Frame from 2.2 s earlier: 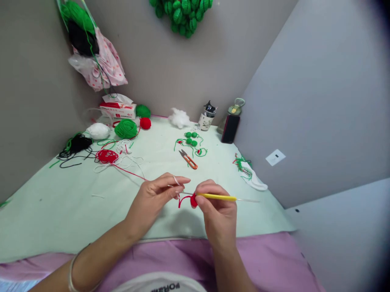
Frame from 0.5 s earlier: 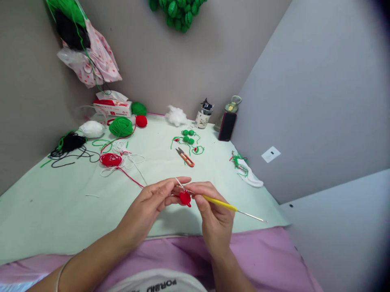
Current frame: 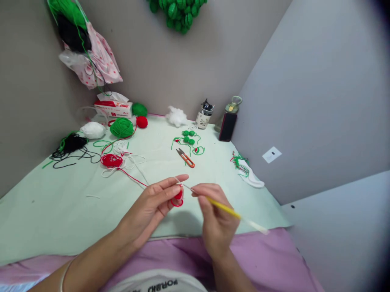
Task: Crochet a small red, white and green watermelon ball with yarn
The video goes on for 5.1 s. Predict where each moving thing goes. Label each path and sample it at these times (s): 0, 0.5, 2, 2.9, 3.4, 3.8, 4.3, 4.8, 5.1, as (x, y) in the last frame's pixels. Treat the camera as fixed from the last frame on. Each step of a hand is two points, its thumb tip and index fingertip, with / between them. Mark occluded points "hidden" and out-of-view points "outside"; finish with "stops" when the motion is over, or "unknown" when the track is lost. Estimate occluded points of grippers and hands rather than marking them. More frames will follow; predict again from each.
yellow-handled crochet hook: (224, 208) (220, 195) (229, 226) (227, 209) (217, 190) (218, 189) (216, 190) (208, 194) (208, 196)
small red and white crochet piece: (179, 195) (185, 202) (182, 196) (186, 195) (183, 202) (186, 201) (184, 206) (182, 198) (182, 199)
left hand: (186, 187)/(188, 179) (190, 199)/(188, 175) (188, 195)/(188, 181) (182, 185)/(186, 176) (174, 180)/(183, 178) (183, 192)/(193, 173) (179, 192)/(188, 177) (185, 192)/(186, 194) (176, 187)/(181, 176)
right hand: (200, 196)/(192, 190) (200, 191)/(194, 190) (200, 208)/(191, 204) (203, 198)/(194, 198) (200, 192)/(192, 198) (202, 190)/(195, 196) (199, 194)/(191, 199) (189, 195)/(182, 197) (188, 195)/(181, 201)

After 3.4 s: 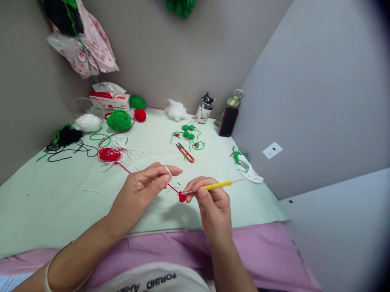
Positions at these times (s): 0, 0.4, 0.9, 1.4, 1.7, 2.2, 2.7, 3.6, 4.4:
yellow-handled crochet hook: (218, 185) (219, 184) (216, 185) (208, 189) (208, 190) (210, 191) (216, 199) (214, 211) (210, 226)
small red and white crochet piece: (182, 197) (184, 196) (183, 201) (181, 192) (181, 194) (181, 195) (185, 190) (183, 190) (182, 191)
left hand: (173, 174)/(182, 173) (181, 186)/(192, 167) (178, 187)/(187, 171) (184, 187)/(185, 188) (175, 181)/(180, 170) (169, 179)/(175, 171) (170, 174)/(172, 167) (177, 186)/(181, 172) (189, 191)/(183, 168)
right hand: (200, 187)/(191, 192) (202, 185)/(195, 191) (198, 189)/(190, 194) (188, 190)/(181, 192) (187, 190)/(180, 195) (189, 191)/(181, 196) (193, 191)/(186, 190) (192, 195)/(185, 192) (190, 198)/(183, 191)

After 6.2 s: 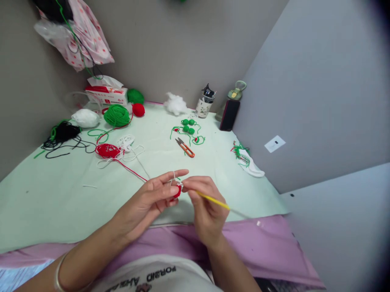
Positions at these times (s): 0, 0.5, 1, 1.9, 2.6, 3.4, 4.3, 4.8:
yellow-handled crochet hook: (214, 200) (217, 189) (220, 187) (210, 228) (208, 208) (222, 180) (226, 191) (228, 192)
left hand: (182, 184)/(187, 171) (185, 191)/(186, 173) (185, 189)/(185, 166) (181, 187)/(180, 166) (184, 186)/(182, 164) (182, 188)/(184, 172) (181, 185)/(183, 169) (181, 181)/(185, 171)
right hand: (192, 190)/(183, 186) (194, 185)/(187, 184) (197, 183)/(191, 184) (185, 202)/(175, 193) (185, 193)/(176, 185) (206, 179)/(196, 185) (203, 187)/(191, 188) (201, 185)/(193, 182)

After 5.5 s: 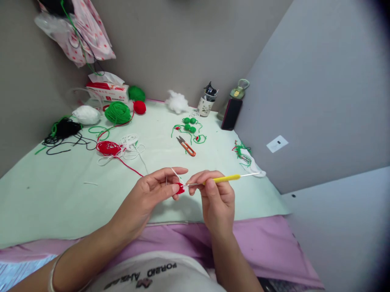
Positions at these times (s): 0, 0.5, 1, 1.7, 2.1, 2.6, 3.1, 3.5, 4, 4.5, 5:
yellow-handled crochet hook: (225, 178) (228, 217) (232, 197) (219, 190) (223, 178) (234, 204) (232, 211) (229, 190) (228, 212) (222, 225) (227, 195)
left hand: (182, 181)/(187, 170) (186, 185)/(187, 169) (182, 181)/(184, 166) (186, 184)/(188, 172) (183, 185)/(187, 172) (186, 187)/(187, 173) (187, 188)/(188, 170) (192, 198)/(193, 170) (180, 185)/(187, 172) (184, 183)/(183, 166) (185, 186)/(187, 169)
right hand: (208, 178)/(199, 183) (199, 200)/(188, 196) (206, 189)/(195, 188) (199, 183)/(189, 185) (207, 178)/(197, 183) (204, 195)/(192, 192) (200, 197)/(191, 193) (205, 187)/(195, 189) (198, 199)/(188, 193) (194, 200)/(184, 191) (203, 188)/(192, 189)

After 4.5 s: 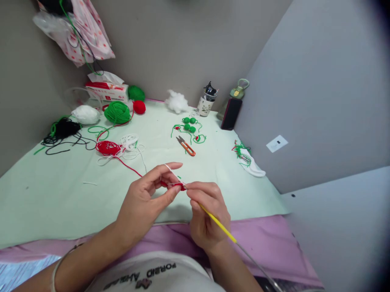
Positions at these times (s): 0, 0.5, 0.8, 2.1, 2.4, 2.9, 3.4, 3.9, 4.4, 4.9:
yellow-handled crochet hook: (221, 225) (226, 195) (212, 206) (220, 178) (228, 187) (231, 198) (211, 215) (220, 183) (228, 184) (194, 231)
left hand: (183, 183)/(182, 166) (183, 187)/(186, 170) (186, 187)/(186, 166) (181, 184)/(185, 171) (180, 184)/(185, 171) (182, 179)/(185, 165) (187, 183)/(190, 173) (188, 188)/(187, 171) (182, 181)/(186, 171) (187, 186)/(187, 167)
right hand: (193, 201)/(183, 191) (201, 188)/(191, 189) (188, 191)/(179, 184) (207, 178)/(198, 183) (207, 185)/(197, 188) (203, 189)/(192, 186) (191, 194)/(182, 186) (202, 179)/(194, 181) (208, 182)/(198, 186) (185, 197)/(175, 191)

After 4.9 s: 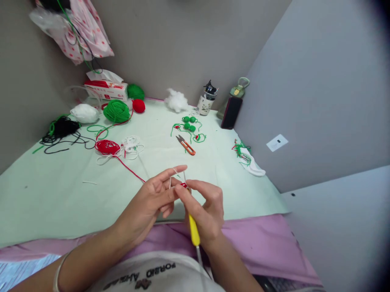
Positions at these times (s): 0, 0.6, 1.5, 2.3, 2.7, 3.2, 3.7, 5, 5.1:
yellow-handled crochet hook: (194, 230) (222, 188) (225, 197) (227, 186) (219, 180) (227, 205) (225, 188) (226, 182) (230, 187)
small red and white crochet piece: (184, 187) (182, 187) (179, 187) (175, 188) (178, 189) (176, 187) (175, 186) (178, 188) (179, 187)
left hand: (187, 184)/(186, 165) (183, 176)/(189, 169) (173, 172)/(181, 166) (181, 179)/(185, 166) (182, 184)/(186, 168) (181, 184)/(183, 168) (181, 180)/(183, 165) stops
right hand: (185, 196)/(175, 189) (200, 181)/(190, 183) (200, 189)/(189, 189) (206, 181)/(198, 181) (201, 178)/(192, 181) (198, 196)/(186, 193) (202, 183)/(191, 184) (207, 181)/(196, 183) (207, 183)/(196, 185)

